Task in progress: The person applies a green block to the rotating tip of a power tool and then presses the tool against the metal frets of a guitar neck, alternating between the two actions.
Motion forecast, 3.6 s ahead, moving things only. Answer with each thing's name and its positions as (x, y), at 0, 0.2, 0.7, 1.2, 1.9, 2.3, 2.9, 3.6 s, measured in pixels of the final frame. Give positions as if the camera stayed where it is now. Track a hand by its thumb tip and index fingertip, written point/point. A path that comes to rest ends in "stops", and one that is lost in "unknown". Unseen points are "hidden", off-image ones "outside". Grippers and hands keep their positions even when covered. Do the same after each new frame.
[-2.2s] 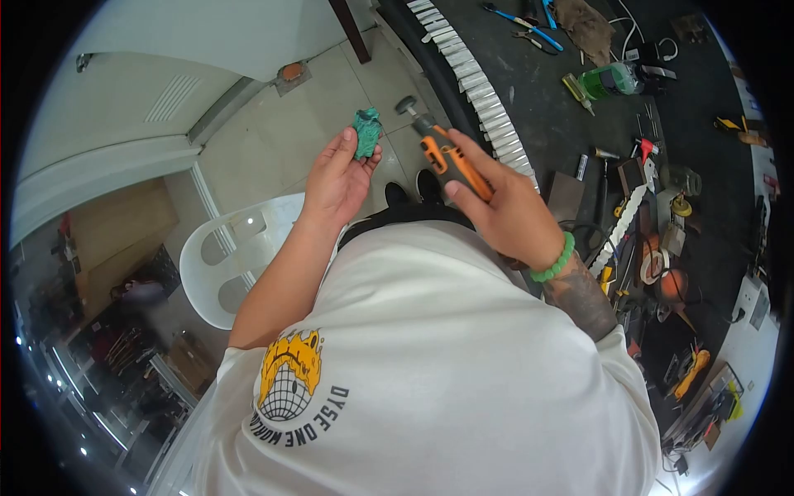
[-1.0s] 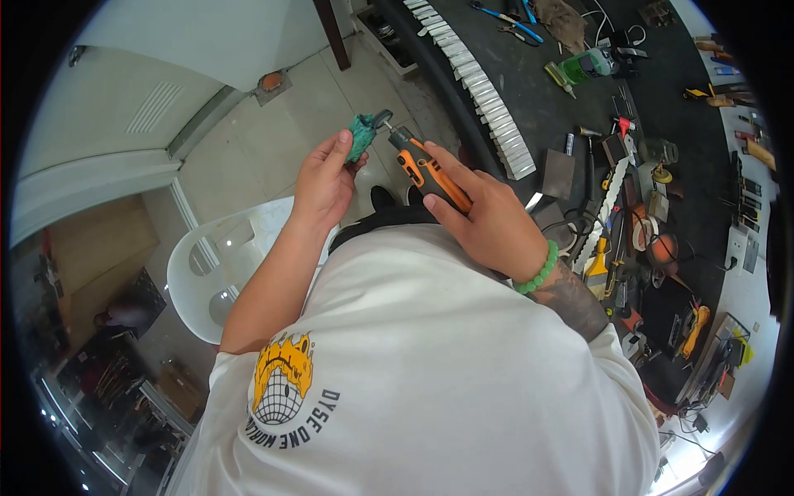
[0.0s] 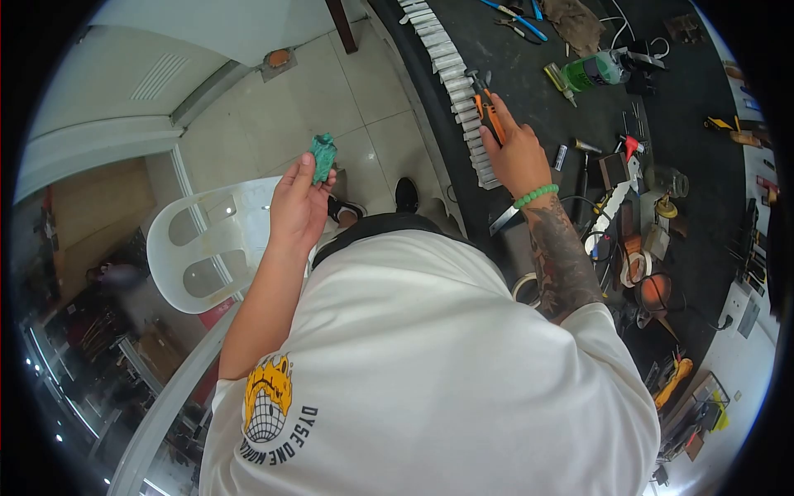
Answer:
green polishing compound block: (323, 157) (323, 156) (322, 152) (328, 148) (336, 143) stops
orange and gray rotary tool: (490, 117) (481, 116) (490, 115) (475, 118) (398, 147) (391, 153) (392, 157) (467, 120)
right hand: (484, 130)/(496, 93) (477, 132)/(486, 95) (486, 127)/(496, 91) (472, 134)/(480, 95) (404, 172)/(404, 122) (399, 180)/(396, 127) (400, 181)/(397, 129) (457, 136)/(468, 96)

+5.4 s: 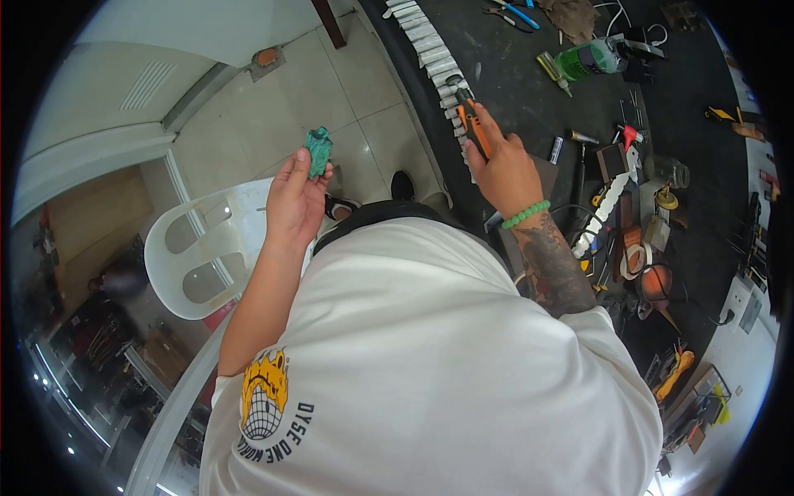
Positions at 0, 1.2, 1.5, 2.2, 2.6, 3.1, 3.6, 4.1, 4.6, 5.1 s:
green polishing compound block: (319, 151) (316, 149) (314, 149) (314, 150) (312, 150) (314, 148) (333, 141) (345, 146) (342, 152) (338, 157)
orange and gray rotary tool: (474, 125) (485, 121) (458, 130) (449, 120) (470, 113) (497, 106) (404, 157) (409, 175) (491, 144) (488, 138)
left hand: (298, 146)/(315, 145) (294, 145)/(312, 143) (294, 144)/(310, 142) (294, 145)/(311, 144) (293, 145)/(309, 143) (294, 143)/(310, 141) (311, 135)/(330, 133) (323, 137)/(343, 137) (322, 146)/(341, 141) unknown
right hand: (471, 142)/(480, 102) (480, 136)/(492, 97) (459, 146)/(466, 105) (449, 136)/(456, 95) unknown

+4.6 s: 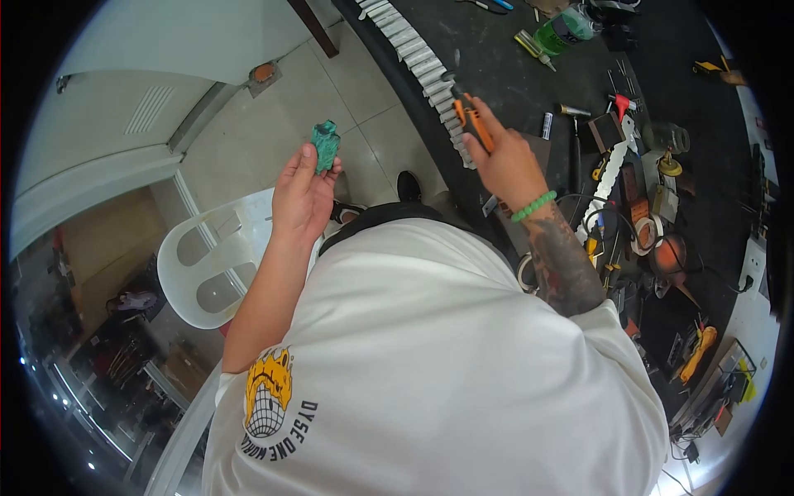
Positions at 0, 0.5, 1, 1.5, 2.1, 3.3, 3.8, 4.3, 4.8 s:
orange and gray rotary tool: (473, 123) (469, 117) (456, 123) (449, 127) (453, 124) (447, 129) (398, 158) (390, 166) (389, 169)
right hand: (467, 136)/(476, 96) (465, 131)/(472, 92) (456, 138)/(462, 97) (451, 143)/(455, 103) (454, 140)/(457, 99) (449, 145)/(451, 104) (410, 185)/(404, 128) (404, 194)/(395, 139) (401, 196)/(392, 138)

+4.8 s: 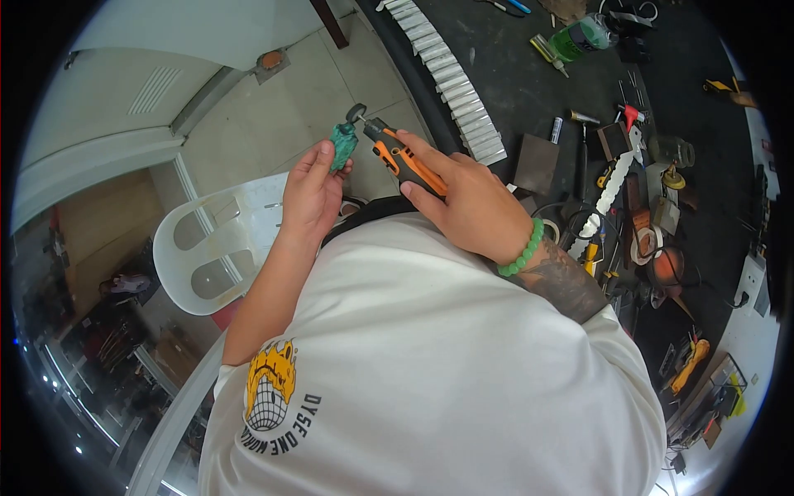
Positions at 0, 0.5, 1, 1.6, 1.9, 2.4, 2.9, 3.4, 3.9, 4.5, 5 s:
green polishing compound block: (344, 145) (346, 145) (342, 144) (344, 143) (340, 143) (341, 142) (342, 141) (341, 144) (342, 149) (332, 178) (321, 233)
orange and gray rotary tool: (402, 160) (408, 158) (489, 123) (479, 128) (474, 129) (466, 131) (481, 124) (491, 124) (477, 131) (434, 185) (370, 277)
left hand: (322, 139)/(338, 136) (326, 138)/(342, 133) (322, 139)/(339, 133) (323, 137)/(339, 135) (320, 136)/(337, 135) (321, 135)/(337, 134) (321, 134)/(337, 133) (321, 136)/(337, 136) (320, 142)/(338, 141) (307, 177)/(328, 170) (297, 232)/(320, 216)
right hand: (413, 188)/(407, 129) (416, 185)/(414, 128) (480, 142)/(490, 99) (478, 145)/(485, 105) (474, 147)/(483, 107) (467, 150)/(472, 108) (478, 142)/(487, 102) (486, 139)/(495, 101) (477, 145)/(485, 106) (435, 214)/(444, 154) (380, 305)/(375, 245)

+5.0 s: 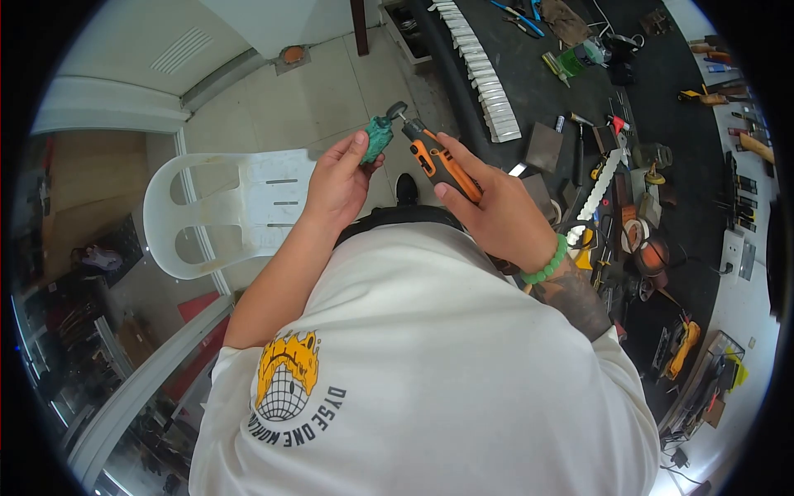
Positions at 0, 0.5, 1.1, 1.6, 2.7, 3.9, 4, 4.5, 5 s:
green polishing compound block: (377, 139) (380, 147) (389, 117) (402, 114) hidden (399, 108) stops
orange and gray rotary tool: (437, 161) (437, 175) (522, 116) (515, 111) (498, 114) (457, 119) (456, 119) (455, 119) (495, 111)
left hand: (358, 129)/(378, 127) (362, 137)/(377, 138) (373, 107)/(384, 112) (389, 104)/(399, 108) unknown
right hand: (442, 189)/(445, 133) (442, 202)/(448, 146) (517, 125)/(527, 97) (512, 122)/(520, 94) (497, 127)/(503, 97) (467, 142)/(463, 101) (464, 143)/(461, 100) (460, 141)/(458, 99) (491, 128)/(495, 93)

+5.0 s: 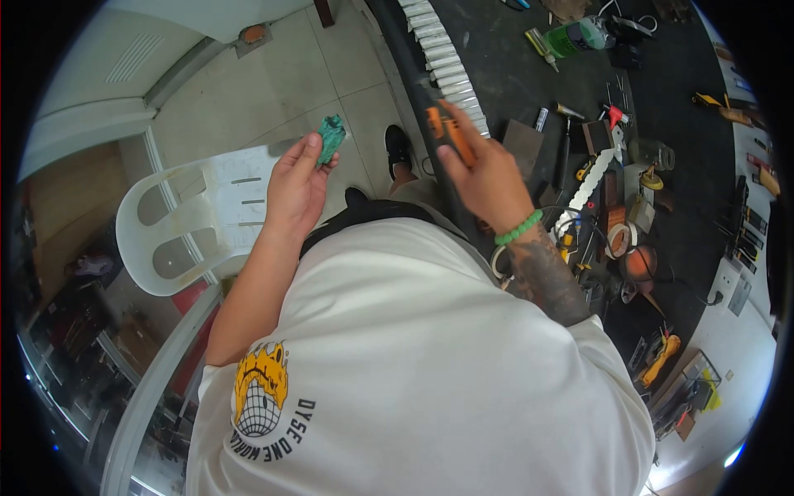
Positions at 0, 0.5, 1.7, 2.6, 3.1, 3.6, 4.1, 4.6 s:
orange and gray rotary tool: (448, 130) (485, 126) (461, 132) (395, 160) (488, 132) (488, 136) (468, 142) (483, 135)
right hand: (441, 154)/(449, 104) (480, 141)/(494, 103) (457, 151)/(467, 110) (400, 189)/(400, 132) (481, 147)/(495, 108) (484, 151)/(496, 113) (467, 160)/(478, 120) (479, 152)/(493, 112)

